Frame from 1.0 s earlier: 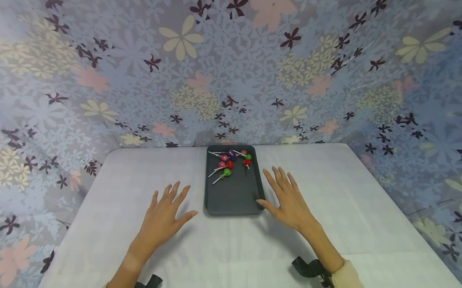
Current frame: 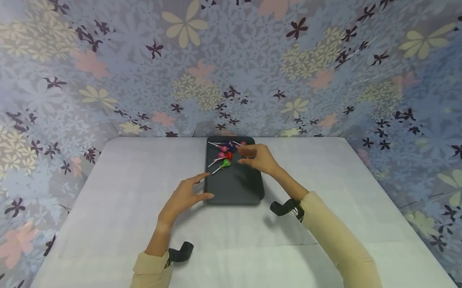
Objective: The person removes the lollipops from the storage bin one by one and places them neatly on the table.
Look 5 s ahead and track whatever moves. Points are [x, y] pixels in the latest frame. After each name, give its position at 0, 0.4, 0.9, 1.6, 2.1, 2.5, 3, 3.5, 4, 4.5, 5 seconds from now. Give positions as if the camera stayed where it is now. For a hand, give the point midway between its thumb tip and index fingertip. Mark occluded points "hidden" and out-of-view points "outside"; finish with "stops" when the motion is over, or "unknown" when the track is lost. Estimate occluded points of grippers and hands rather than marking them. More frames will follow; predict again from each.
green lollipop: [224, 165] [224, 165] [223, 165] [222, 164] [222, 164] [239, 150] [259, 143] [272, 150] [273, 153] stops
left hand: [218, 185] [216, 193] [216, 193] [216, 191] [216, 191] [216, 191] [215, 191] [215, 191] [215, 192] [210, 200] [203, 200]
right hand: [243, 156] [236, 156] [231, 162] [229, 163] [231, 163] [246, 149] [267, 144] [279, 149] stops

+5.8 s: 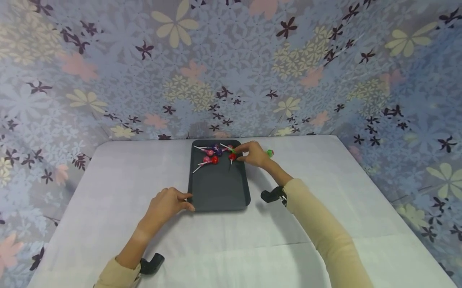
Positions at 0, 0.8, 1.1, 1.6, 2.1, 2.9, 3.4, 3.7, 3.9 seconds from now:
red lollipop: [232, 158] [230, 157] [227, 159] [228, 161] [230, 160] [241, 157] [252, 156] [259, 158] [264, 159]
right hand: [241, 155] [238, 158] [233, 161] [233, 163] [235, 161] [246, 157] [258, 157] [265, 158] [268, 158]

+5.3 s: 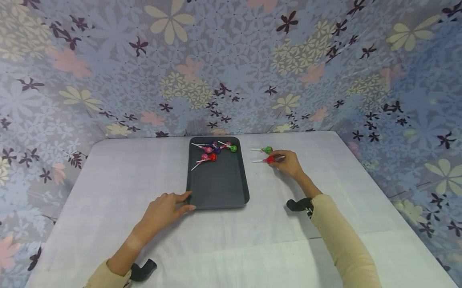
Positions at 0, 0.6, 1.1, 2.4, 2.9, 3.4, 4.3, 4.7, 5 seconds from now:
red lollipop: [212, 158] [212, 158] [212, 158] [212, 160] [212, 159] [211, 159] [213, 158] [217, 155] [221, 152]
right hand: [275, 160] [274, 157] [257, 153] [222, 155] [220, 155] [217, 157] [219, 160] [224, 156] [226, 153]

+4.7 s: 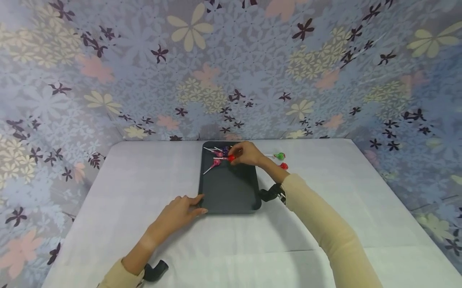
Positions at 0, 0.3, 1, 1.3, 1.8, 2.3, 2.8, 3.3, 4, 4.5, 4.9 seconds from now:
red lollipop: [230, 158] [233, 156] [243, 154] [249, 157] [258, 161] [268, 165] [278, 171] [281, 178] stops
right hand: [236, 160] [239, 157] [249, 156] [255, 158] [265, 163] [274, 167] [284, 171] [288, 178] stops

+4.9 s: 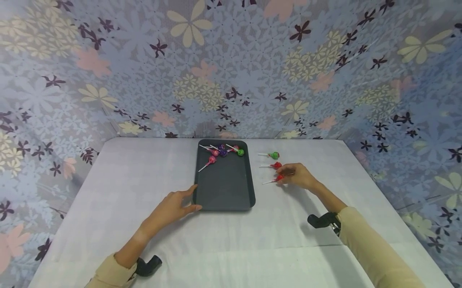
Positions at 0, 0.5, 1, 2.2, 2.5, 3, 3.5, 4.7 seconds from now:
right hand: [283, 176] [277, 162] [258, 160] [227, 157] [224, 158] [220, 158] [218, 160] [218, 165]

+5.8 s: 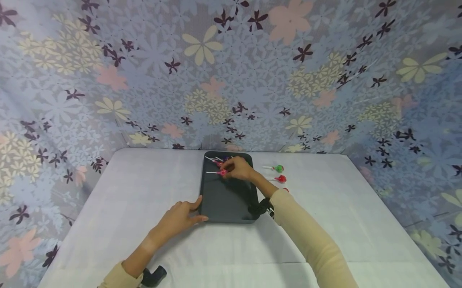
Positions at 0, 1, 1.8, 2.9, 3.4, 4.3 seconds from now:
pink lollipop: [221, 173] [233, 170] [248, 173] [275, 191] [282, 200] [284, 205]
right hand: [228, 173] [239, 170] [255, 173] [280, 190] [288, 198] [291, 204]

